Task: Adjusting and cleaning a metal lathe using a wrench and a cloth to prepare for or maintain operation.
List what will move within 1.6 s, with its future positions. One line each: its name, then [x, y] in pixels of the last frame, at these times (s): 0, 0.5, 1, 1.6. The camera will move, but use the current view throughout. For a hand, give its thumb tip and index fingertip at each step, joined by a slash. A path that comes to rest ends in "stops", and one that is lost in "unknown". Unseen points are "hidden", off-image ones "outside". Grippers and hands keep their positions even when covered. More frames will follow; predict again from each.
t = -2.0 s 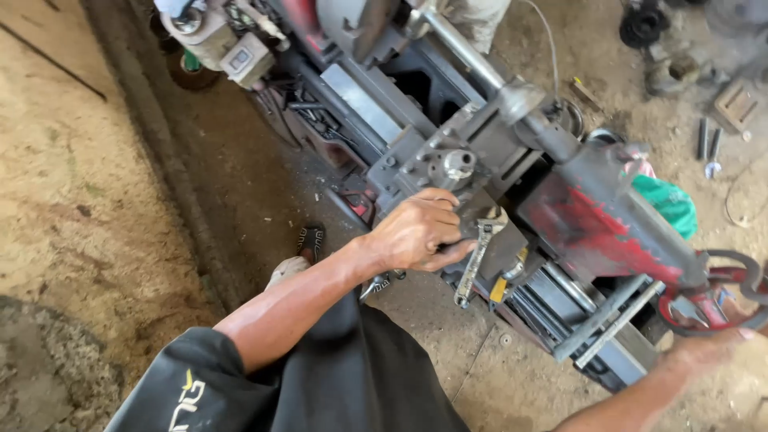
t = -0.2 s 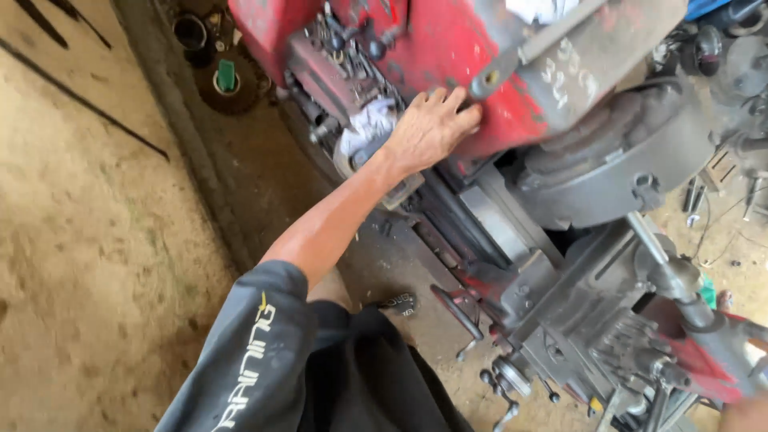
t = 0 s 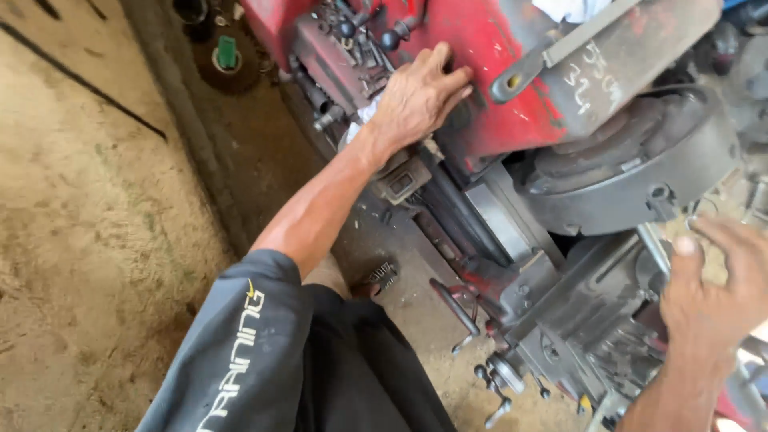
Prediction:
large round lathe chuck: [630, 168] [613, 178] [601, 184] [575, 192]
left hand: [464, 91]/[453, 80] [372, 25]/[379, 6] unknown
right hand: [682, 235]/[691, 224] [623, 156]/[637, 147] [628, 157]/[639, 153] [631, 164]/[647, 156]

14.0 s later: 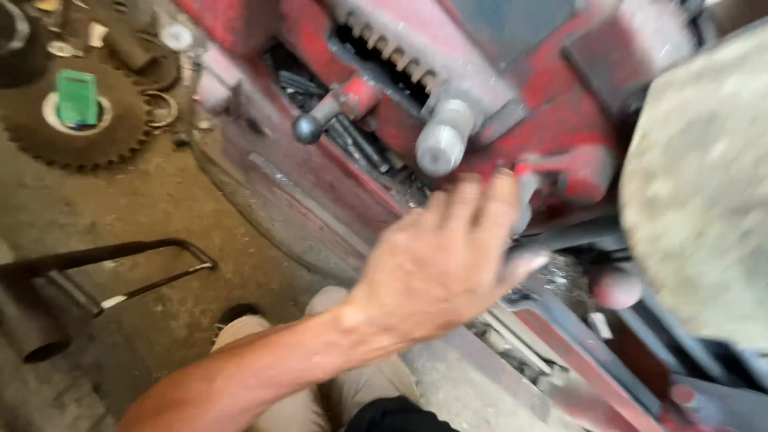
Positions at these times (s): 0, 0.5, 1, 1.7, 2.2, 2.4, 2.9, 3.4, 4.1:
short red gearbox lever: [554, 170] [531, 188] hidden hidden hidden hidden hidden hidden hidden
left hand: [552, 261]/[509, 178] [565, 215]/[526, 202] [540, 273]/[466, 255] unknown

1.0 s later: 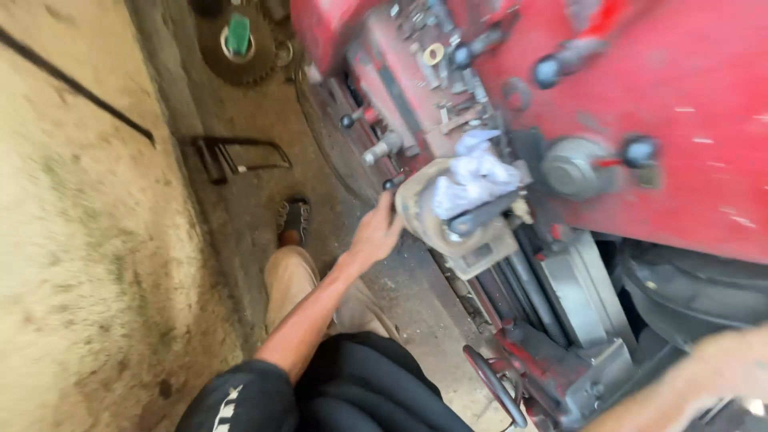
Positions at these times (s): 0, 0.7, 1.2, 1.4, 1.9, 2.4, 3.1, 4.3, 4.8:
white cloth rag: [474, 175] [474, 175] [474, 175] [474, 175] [474, 175] [493, 170] [355, 8] hidden hidden
large round lathe chuck: [702, 294] outside outside outside outside outside stops
long red speed lever with black knob: [582, 46] [582, 46] [534, 45] [524, 34] [513, 35] hidden hidden [578, 20] [578, 20]
left hand: [407, 216]/[392, 202] [544, 250]/[514, 241] [541, 87]/[515, 73] [529, 68]/[513, 50] [519, 68]/[499, 17] [460, 194]/[458, 170] outside unknown
right hand: outside/[753, 338] outside outside outside outside [505, 311]/[509, 296] [459, 258]/[461, 252] [457, 254]/[469, 249] [441, 250]/[456, 248]

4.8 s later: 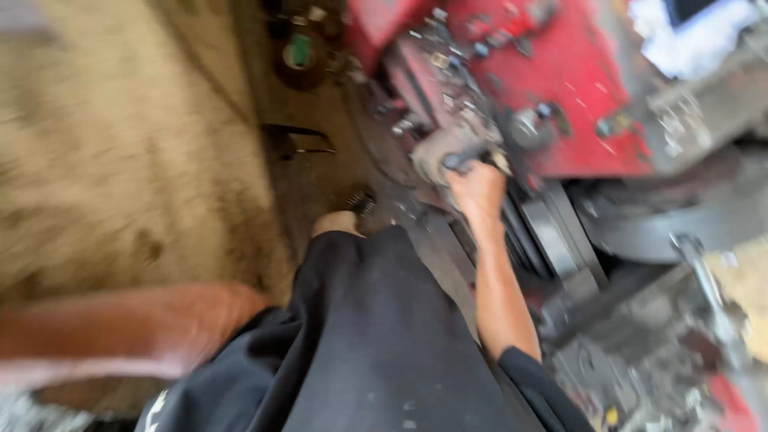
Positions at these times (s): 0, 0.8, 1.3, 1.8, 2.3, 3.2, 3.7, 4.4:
small dark metal piece: hidden hidden hidden hidden hidden hidden [436, 103] [389, 136]
right hand: [449, 172]/[459, 174] [465, 175]/[460, 173] [459, 177]/[459, 174] [477, 188]/[477, 190] [477, 196]/[475, 198] [480, 215]/[479, 215] [506, 171]/[512, 164] [497, 150]/[503, 157]

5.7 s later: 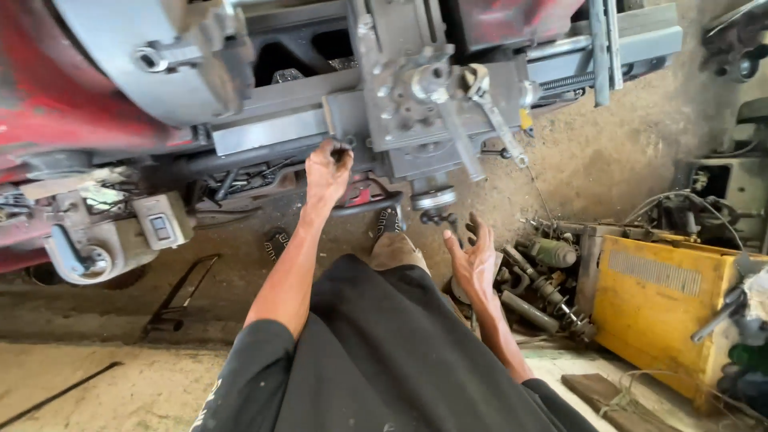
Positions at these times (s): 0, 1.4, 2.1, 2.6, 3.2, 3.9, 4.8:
short steel pipe: hidden [572, 45] [572, 45] [553, 53] [672, 58] [592, 208] [478, 244]
tool post socket wrench: [450, 120] [441, 118] [412, 132] stops
small dark metal piece: [337, 152] [347, 177] hidden hidden hidden [262, 195] [243, 201]
left hand: [349, 155]/[348, 153] [361, 164]/[358, 178] [503, 144]/[475, 123] [518, 143]/[513, 120] [518, 149]/[491, 107] [253, 190]/[253, 186] [258, 197]/[256, 202]
right hand: [448, 234]/[475, 216] [458, 187]/[446, 192] [588, 91]/[587, 90] [562, 70]/[571, 38] [664, 88]/[658, 90] [565, 216]/[535, 202] [444, 218]/[425, 201]

